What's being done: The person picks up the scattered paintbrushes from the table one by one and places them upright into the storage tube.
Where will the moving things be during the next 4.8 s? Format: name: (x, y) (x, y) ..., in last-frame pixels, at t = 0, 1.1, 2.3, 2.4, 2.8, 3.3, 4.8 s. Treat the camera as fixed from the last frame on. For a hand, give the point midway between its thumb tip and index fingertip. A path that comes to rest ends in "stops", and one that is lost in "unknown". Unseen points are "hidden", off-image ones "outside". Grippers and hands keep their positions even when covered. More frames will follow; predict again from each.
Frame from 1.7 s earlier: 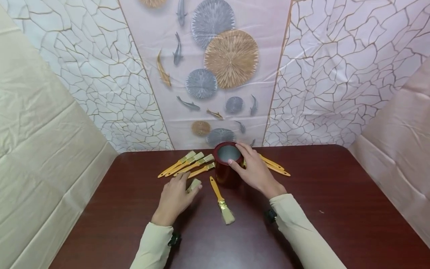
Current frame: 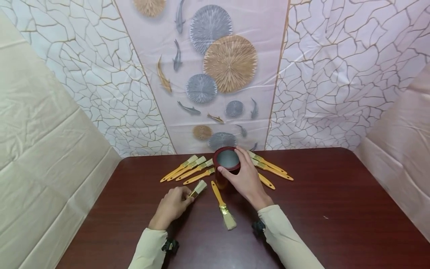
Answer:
yellow-handled paintbrush: (191, 197) (200, 142) (225, 161) (224, 160) (231, 162) stops
yellow-handled paintbrush: (202, 175) (202, 175) (202, 175) (202, 175) (202, 175) (202, 175) (205, 159)
left hand: (198, 197) (207, 136) (231, 149) (230, 147) (222, 144) (211, 166) (213, 156)

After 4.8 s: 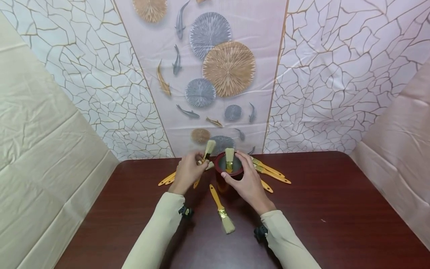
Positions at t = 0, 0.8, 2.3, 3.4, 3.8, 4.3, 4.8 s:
yellow-handled paintbrush: (204, 162) (216, 145) (226, 163) stops
yellow-handled paintbrush: (221, 208) (221, 208) (221, 208) (210, 208) (195, 199) (196, 200) (199, 202)
left hand: (212, 159) (221, 137) (216, 151) (214, 206) (199, 202) (199, 194) (206, 195)

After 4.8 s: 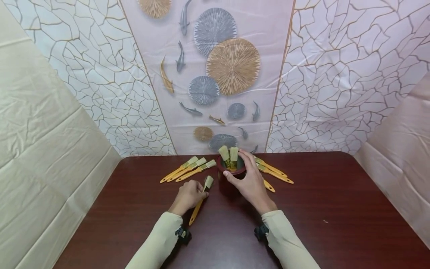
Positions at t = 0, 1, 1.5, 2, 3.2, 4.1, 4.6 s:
yellow-handled paintbrush: (201, 200) (200, 146) (216, 145) (222, 158) (226, 164) stops
left hand: (208, 194) (206, 140) (219, 138) (223, 149) (222, 148) (239, 160) (240, 161)
right hand: (235, 161) (235, 161) (235, 161) (235, 161) (235, 161) (245, 158) (262, 158)

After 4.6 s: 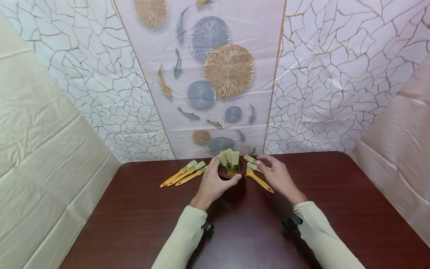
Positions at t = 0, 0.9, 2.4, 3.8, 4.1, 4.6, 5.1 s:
wide yellow-handled paintbrush: (255, 178) (261, 187) (266, 175) (236, 168) stops
right hand: (260, 159) (264, 187) (267, 161) (242, 154) (241, 157) (251, 151) (266, 161)

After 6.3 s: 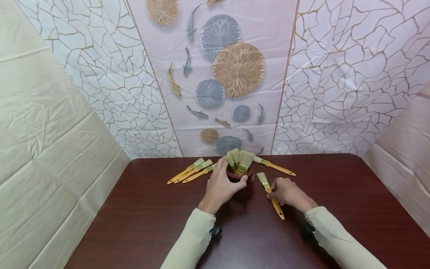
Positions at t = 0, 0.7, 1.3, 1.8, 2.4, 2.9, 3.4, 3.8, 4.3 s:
yellow-handled paintbrush: (271, 195) (267, 196) (269, 178) (264, 154) (239, 156) (233, 166) stops
right hand: (274, 195) (268, 190) (270, 167) (268, 143) (242, 147) (238, 164) (241, 162) (263, 152) (275, 160)

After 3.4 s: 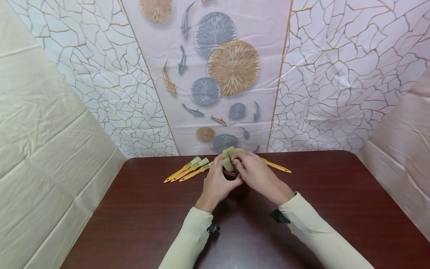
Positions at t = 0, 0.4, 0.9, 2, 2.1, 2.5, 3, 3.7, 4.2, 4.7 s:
yellow-handled paintbrush: (270, 164) (270, 164) (270, 164) (273, 183) (273, 186) (269, 191) (265, 185) hidden (241, 148) (231, 165)
right hand: (237, 160) (258, 150) (271, 158) (273, 182) (272, 183) (267, 185) (264, 175) (263, 146) (251, 137) (243, 155)

